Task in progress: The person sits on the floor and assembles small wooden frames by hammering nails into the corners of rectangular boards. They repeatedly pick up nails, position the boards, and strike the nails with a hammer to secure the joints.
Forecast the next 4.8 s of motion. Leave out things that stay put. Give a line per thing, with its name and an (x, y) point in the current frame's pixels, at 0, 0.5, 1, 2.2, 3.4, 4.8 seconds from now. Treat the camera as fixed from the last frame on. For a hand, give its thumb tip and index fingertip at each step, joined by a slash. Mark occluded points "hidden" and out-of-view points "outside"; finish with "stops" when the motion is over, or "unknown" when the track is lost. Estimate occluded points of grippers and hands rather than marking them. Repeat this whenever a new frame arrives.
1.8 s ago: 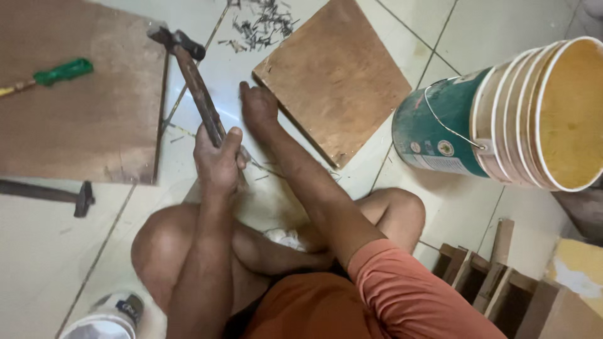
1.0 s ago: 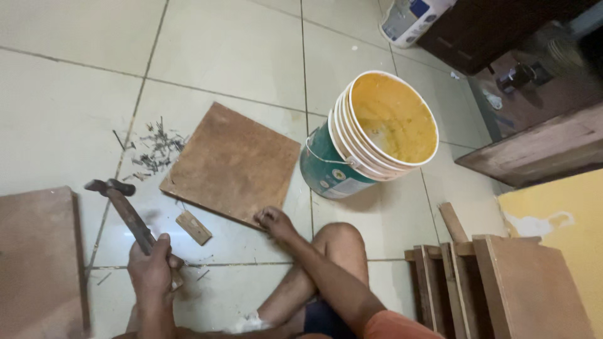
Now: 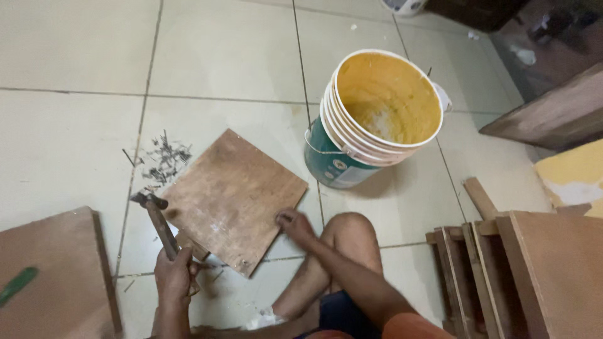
wooden-handled hammer: (163, 229) (224, 239) (230, 242) (293, 201) (273, 208) (233, 235)
left hand: (189, 244)/(187, 246) (241, 269)/(229, 259) (243, 276)/(228, 262) (294, 230)/(286, 221) (280, 240)/(271, 231) (256, 262)/(240, 252)
right hand: (278, 221)/(277, 220) (305, 186)/(306, 184) (302, 194)/(301, 193) (299, 194)/(297, 190) (305, 193)/(305, 179) (186, 170)/(185, 165)

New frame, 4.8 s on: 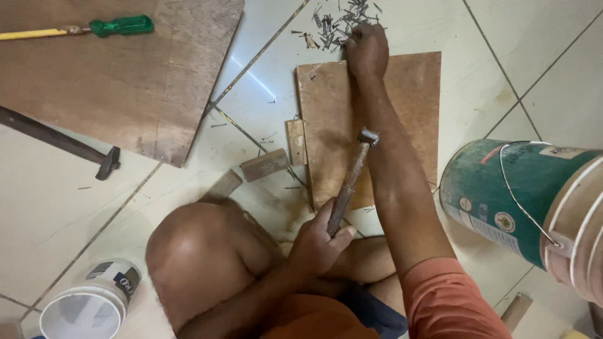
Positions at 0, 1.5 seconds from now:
wooden-handled hammer: (351, 181) (371, 187)
left hand: (352, 231)/(340, 198) (367, 238)/(351, 199)
right hand: (348, 41)/(353, 34) (303, 144)/(301, 136)

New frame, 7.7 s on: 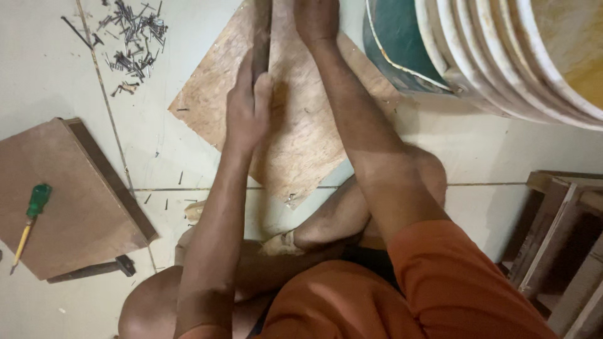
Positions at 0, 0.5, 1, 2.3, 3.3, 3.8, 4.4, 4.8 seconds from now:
wooden-handled hammer: (261, 38) (259, 26) (244, 38) (142, 251) stops
square plywood panel: (287, 105) (287, 105) (287, 105) (261, 164) (262, 159) (258, 177) (240, 209) (235, 206)
dark wooden block: hidden hidden hidden hidden (253, 208) (272, 213) (216, 214) (272, 213)
left hand: (267, 67)/(252, 41) (261, 69)/(256, 57) (247, 92)/(236, 72) (183, 247)/(176, 236) (260, 208)/(256, 193) (269, 209)/(274, 195) (222, 211)/(223, 195) (297, 214)/(275, 188)

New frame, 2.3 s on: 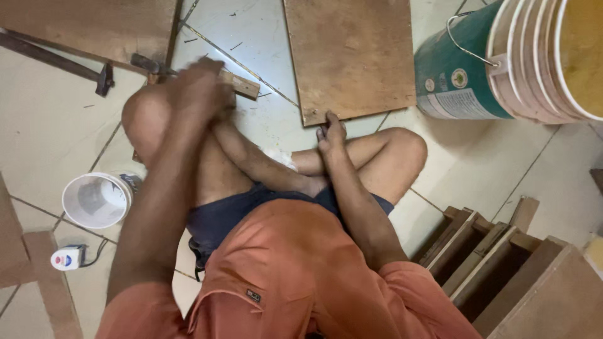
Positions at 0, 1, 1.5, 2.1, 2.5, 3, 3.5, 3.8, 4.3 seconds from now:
square plywood panel: (351, 55) (368, 43) (368, 45) (368, 40) (355, 43) (343, 44) (330, 32) (326, 21) (337, 12)
dark wooden block: hidden (300, 95) (315, 104) (280, 75) (311, 107) (313, 104) (313, 86) (320, 65) (324, 58)
left hand: (215, 89)/(215, 78) (313, 93)/(305, 89) (321, 96)/(324, 95) (293, 72)/(293, 66) (332, 116)/(330, 89) (334, 108)/(323, 82) (332, 88)/(315, 67) (333, 74)/(317, 47) (329, 68)/(307, 32)
right hand: (329, 104)/(329, 104) (331, 94)/(335, 94) (345, 96)/(343, 95) (348, 77)/(340, 70) (350, 78)/(335, 80) (364, 72)/(345, 65) (353, 50)/(340, 40) (361, 19)/(338, 17) (366, 7)/(360, 5)

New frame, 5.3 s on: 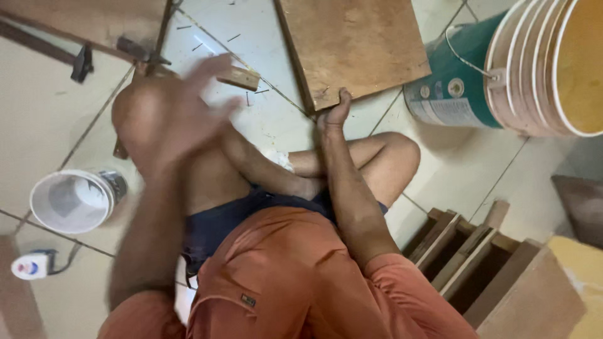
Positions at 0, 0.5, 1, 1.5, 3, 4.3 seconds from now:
wooden-handled hammer: (140, 68) (133, 68) (133, 38) (318, 121) (311, 110) (207, 135)
square plywood panel: (353, 45) (336, 54) (329, 59) (323, 49) (312, 55) (309, 62)
left hand: (230, 103)/(220, 69) (146, 125)/(136, 120) (158, 91)/(157, 90) (313, 135)/(308, 127) (306, 130)/(306, 136) (285, 155)/(284, 151)
right hand: (351, 76)/(339, 68) (354, 84)/(340, 75) (351, 88)/(338, 76) (347, 90)/(335, 84) (343, 93)/(335, 86) (339, 93)/(332, 85)

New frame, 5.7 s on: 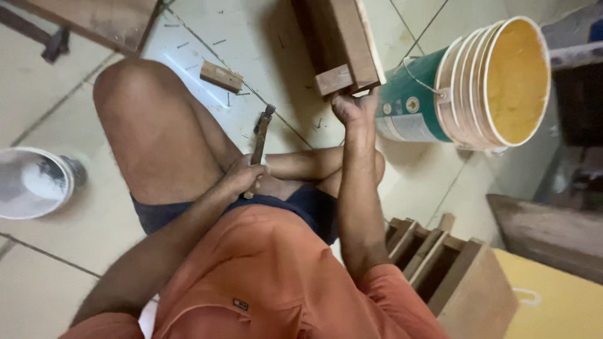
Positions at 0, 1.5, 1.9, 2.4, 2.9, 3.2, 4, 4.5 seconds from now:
wooden-handled hammer: (258, 149) (269, 163) stops
square plywood panel: (341, 40) (302, 61) (315, 58) (331, 67) (334, 66) (334, 65) (335, 70) (338, 73)
light wooden block: (221, 76) (221, 76) (221, 76) (250, 92) (279, 107) (291, 117) (284, 109) (295, 112)
left hand: (267, 167)/(263, 168) (232, 49)/(241, 48) (262, 69)/(265, 64) (240, 70)/(231, 66) (293, 116)/(288, 81) (298, 111)/(289, 66) (290, 114)/(285, 67) (294, 86)/(298, 95)
right hand: (374, 71)/(356, 66) (393, 93)/(381, 99) (312, 124)/(296, 119) (325, 112)/(315, 107) (330, 106)/(315, 102) (333, 107)/(321, 104) (329, 101)/(315, 90) (343, 99)/(328, 89)

